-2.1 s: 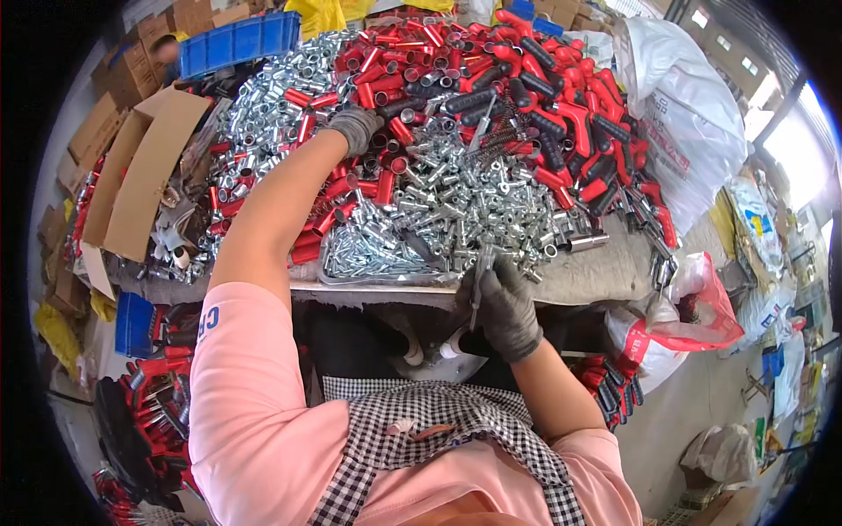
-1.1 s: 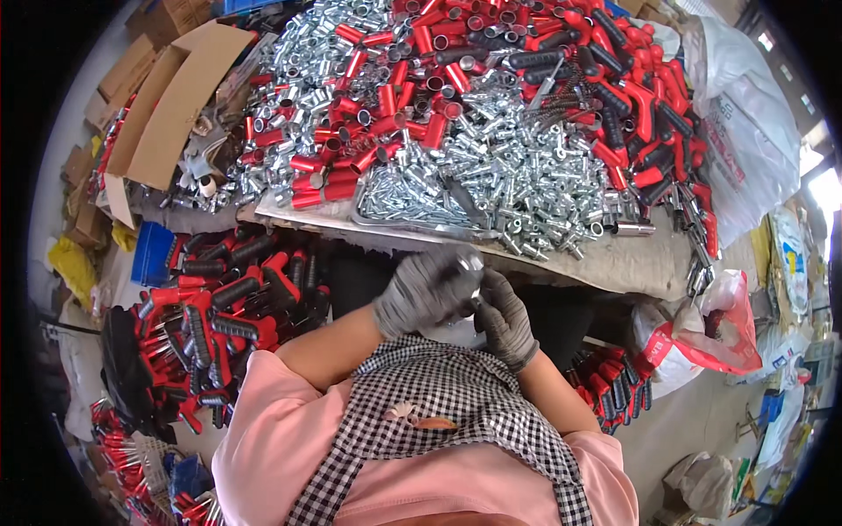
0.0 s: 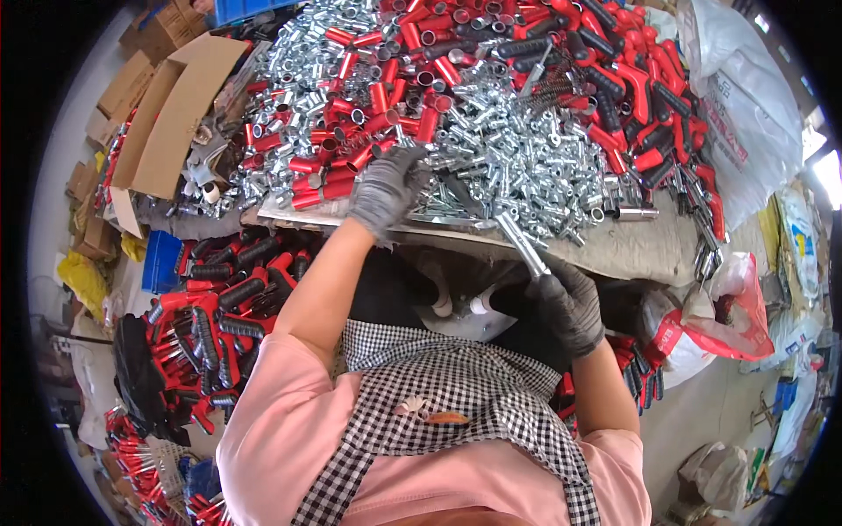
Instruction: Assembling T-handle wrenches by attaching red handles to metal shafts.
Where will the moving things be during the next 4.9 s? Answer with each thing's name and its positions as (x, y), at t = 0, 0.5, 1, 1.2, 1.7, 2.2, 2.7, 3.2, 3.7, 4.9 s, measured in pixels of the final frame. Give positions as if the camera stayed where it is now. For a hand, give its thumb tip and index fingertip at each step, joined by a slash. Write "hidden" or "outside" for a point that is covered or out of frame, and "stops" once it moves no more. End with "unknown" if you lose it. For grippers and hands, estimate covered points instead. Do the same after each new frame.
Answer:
slim metal shaft: (535, 266) (508, 300) (491, 305) (479, 311) (483, 300) (539, 309) (605, 323) (595, 309) (501, 317) hidden
short silver metal sleeve: (509, 227) (462, 287) (450, 297) (441, 303) (449, 292) (512, 293) (594, 294) (578, 279) hidden hidden
long chrome outer tube: (635, 213) (635, 213) (635, 213) (635, 213) (635, 213) (635, 213) (601, 213) (555, 215) (455, 302) (462, 291)
left hand: (426, 178)/(422, 156) (457, 307)/(469, 278) (455, 319)/(464, 300) (449, 327)/(455, 309) (457, 318)/(460, 295) (519, 313)/(519, 293) (643, 215)/(640, 204) (553, 179)/(550, 170) (419, 290)/(423, 282) (393, 191)/(391, 174)
right hand: (546, 279)/(534, 256) (510, 312)/(509, 292) (486, 316)/(500, 267) (484, 327)/(479, 286) (484, 319)/(478, 282) (531, 322)/(540, 292) (600, 332)/(609, 319) (586, 324)/(596, 308) (488, 328)/(493, 310) (475, 314)/(481, 289)

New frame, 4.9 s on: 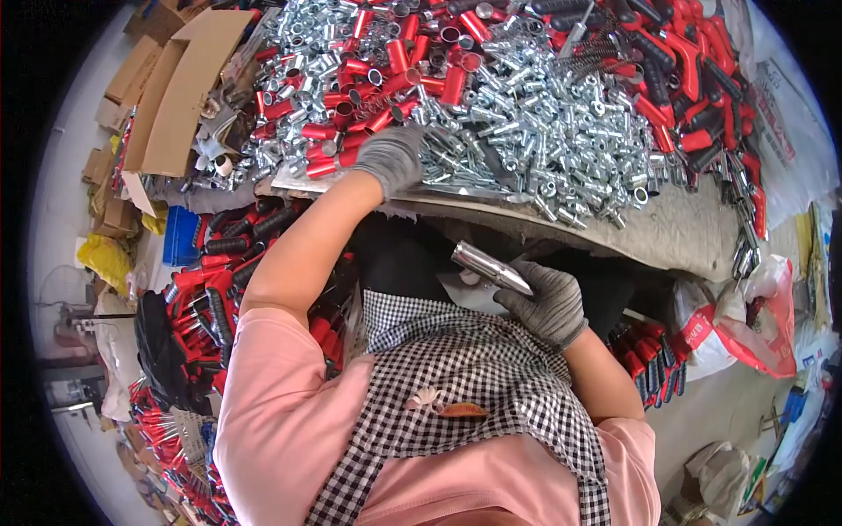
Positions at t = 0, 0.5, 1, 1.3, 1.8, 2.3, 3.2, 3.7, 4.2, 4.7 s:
long chrome outer tube: (491, 268) (500, 286) (499, 313) (499, 306) (489, 310) (498, 299) (506, 266) (514, 253) (531, 267) (577, 241)
left hand: (416, 157)/(415, 138) (480, 264)/(487, 259) (476, 279)/(479, 277) (476, 301)/(476, 302) (479, 325)/(478, 288) (478, 315)/(488, 290) (486, 276)/(494, 251) (505, 261)/(515, 235) (512, 267)/(527, 247) (644, 161)/(655, 149)
right hand: (503, 298)/(511, 270) (489, 310)/(497, 280) (492, 331)/(506, 292) (498, 322)/(510, 286) (507, 328)/(508, 292) (522, 328)/(520, 284) (524, 299)/(526, 251) (536, 291)/(538, 238) (548, 305)/(553, 252) (586, 294)/(601, 253)

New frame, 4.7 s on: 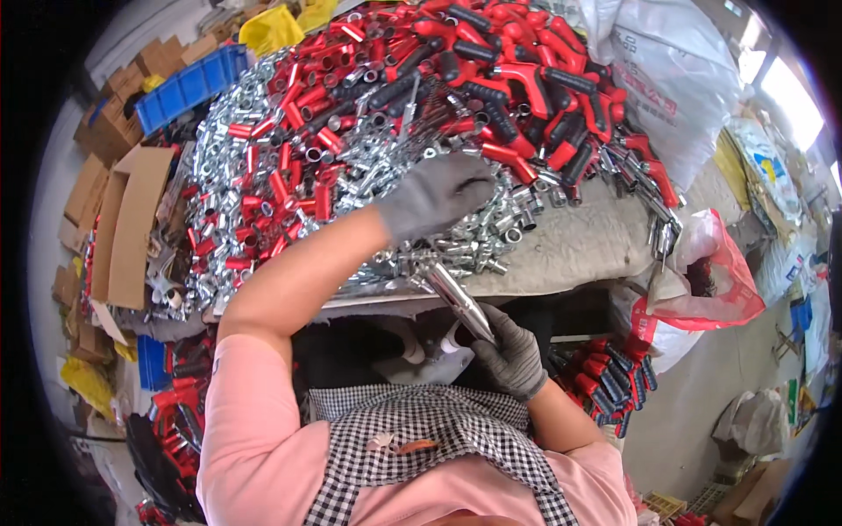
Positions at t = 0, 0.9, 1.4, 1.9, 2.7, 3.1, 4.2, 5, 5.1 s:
long chrome outer tube: (459, 301) (526, 297) (408, 327) (374, 352) hidden hidden hidden hidden hidden
red cylindrical sleeve: (499, 153) (459, 227) (355, 280) (362, 309) (363, 354) (353, 335) (387, 337) stops
left hand: (481, 209)/(491, 192) (462, 250)/(470, 213) (351, 304)/(355, 265) (341, 323)/(353, 265) (395, 391)/(391, 365) (369, 361)/(365, 327) (394, 359)/(384, 336) stops
right hand: (473, 346)/(477, 305) (531, 348)/(527, 314) (429, 372)/(418, 337) (388, 371)/(374, 352) (350, 343)/(339, 325) (336, 342)/(333, 312) (401, 327)/(399, 313) (477, 104)/(485, 63) (482, 107)/(489, 66)

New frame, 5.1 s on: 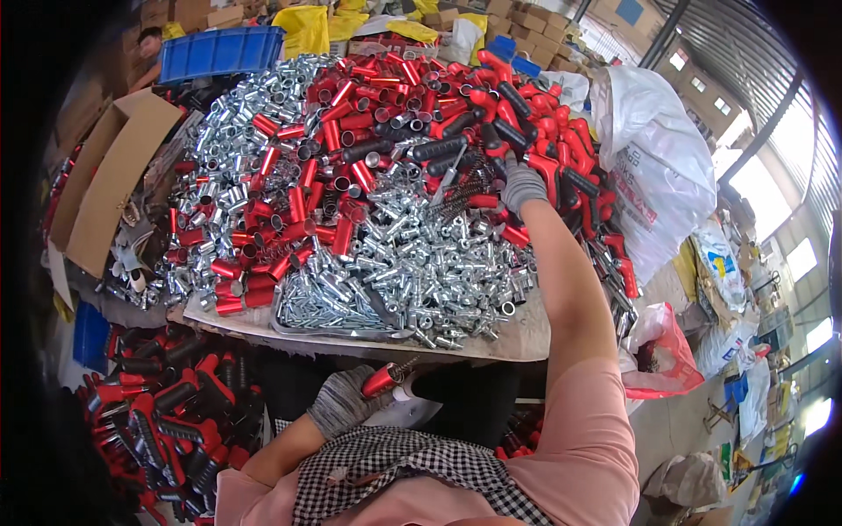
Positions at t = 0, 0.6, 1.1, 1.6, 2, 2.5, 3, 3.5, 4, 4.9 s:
long chrome outer tube: hidden (299, 384) (323, 457) (293, 374) (289, 367) (282, 358) (301, 281) hidden hidden (286, 278)
red cylindrical sleeve: (380, 380) (380, 378) (397, 447) (393, 400) (394, 432) (388, 399) (372, 393) (372, 402) (376, 416) (377, 389)
red and black pistol-grip handle: (505, 163) (497, 365) (460, 409) (443, 417) (452, 415) (433, 429) (418, 458) (438, 398) (423, 410) (419, 450)
left hand: (395, 401)/(376, 381) (369, 393)/(362, 366) (386, 475)/(383, 462) (369, 404)/(363, 382) (373, 450)/(379, 437) (359, 393)/(354, 378) (358, 348)/(360, 348) (359, 415)/(357, 399) (359, 439)/(359, 425) (351, 356)/(359, 342)
right hand: (499, 184)/(515, 149) (495, 369)/(480, 346) (456, 438)/(427, 439) (431, 418)/(413, 402) (443, 431)/(420, 421) (426, 414)/(401, 409) (422, 406)/(370, 425) (438, 435)/(417, 410) (425, 424)/(406, 410) (424, 406)/(378, 406)

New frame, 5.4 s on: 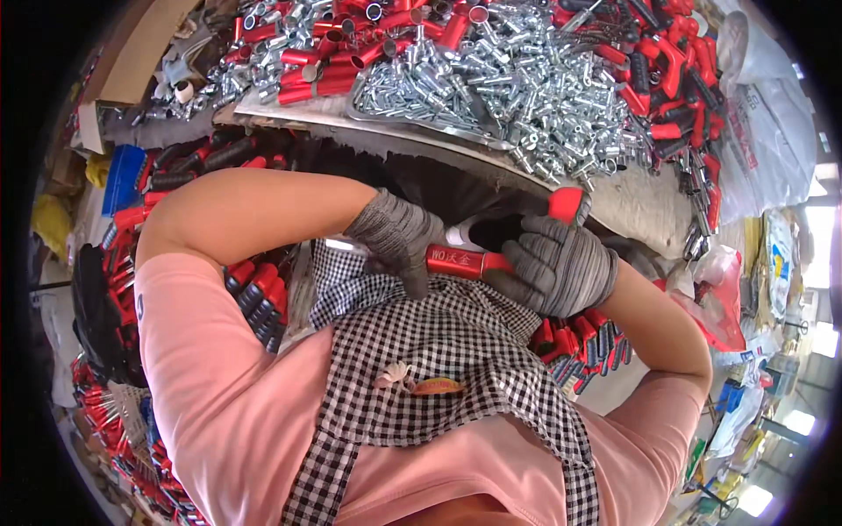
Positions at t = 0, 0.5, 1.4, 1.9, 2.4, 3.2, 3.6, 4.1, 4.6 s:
long chrome outer tube: (346, 246) (344, 147) (359, 244) hidden hidden (381, 61) (408, 183) (411, 176) hidden
red cylindrical sleeve: (454, 260) (457, 209) (465, 249) (456, 240) (452, 197) (404, 154) (358, 240) hidden hidden
red and black pistol-grip handle: (539, 239) (508, 247) (539, 236) (503, 260) (506, 226) (421, 224) (347, 263) (343, 251) (358, 265)
left hand: (412, 287)/(415, 273) (424, 204)/(426, 183) (431, 269)/(419, 251) (419, 242)/(423, 216) (422, 203)/(426, 181) (358, 61)/(384, 47) (402, 212)/(416, 210) (419, 185)/(433, 185) (437, 219)/(452, 184)
right hand: (521, 281)/(498, 269) (496, 251)/(478, 228) (518, 264)/(507, 228) (492, 267)/(486, 232) (494, 228)/(488, 193) (404, 239)/(431, 168) (480, 152)/(478, 115) (518, 39)/(520, 31) (437, 201)/(428, 186)

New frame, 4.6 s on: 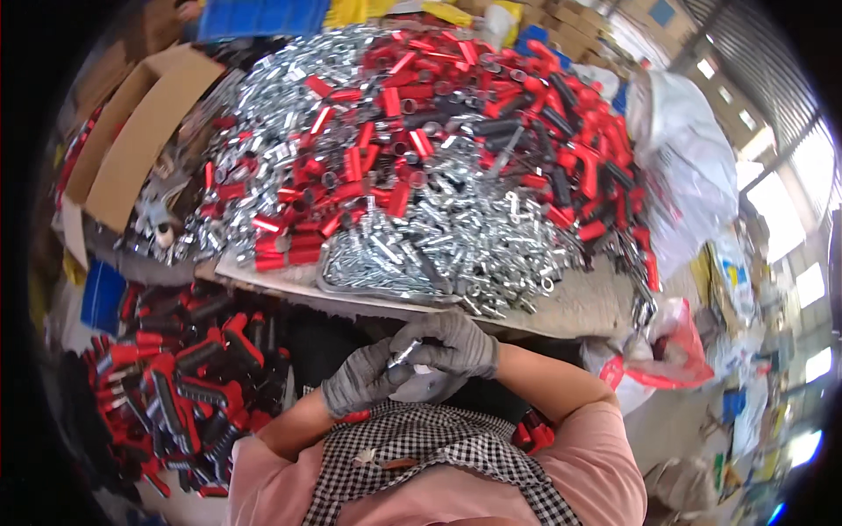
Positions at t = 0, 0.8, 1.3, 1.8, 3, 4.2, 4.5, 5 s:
long chrome outer tube: hidden hidden hidden hidden (425, 381) (427, 388) (431, 392) (411, 370)
red and black pistol-grip handle: (353, 416) (387, 410) (392, 399) (390, 396) hidden (339, 400) (342, 399) (335, 394)
small silver nozzle fitting: (405, 352) (422, 355) (432, 345) (439, 345) (466, 371) (472, 377) (472, 383) (451, 351)
silver threaded collar: (546, 284) (546, 284) (546, 284) (546, 284) (446, 377) (449, 383) (454, 387) (431, 360)
left hand: (411, 373)/(418, 340) (435, 376)/(439, 340) (442, 357)/(438, 347) (447, 364)/(441, 344) (432, 401)/(433, 373) (439, 407)/(434, 380) (442, 410)/(437, 384) (420, 384)/(417, 360)
right hand: (410, 362)/(400, 350) (427, 366)/(423, 346) (481, 346)/(478, 310) (559, 269)/(551, 263) (445, 394)/(437, 361) (470, 387)/(456, 343) (467, 392)/(459, 348) (458, 383)/(433, 354)

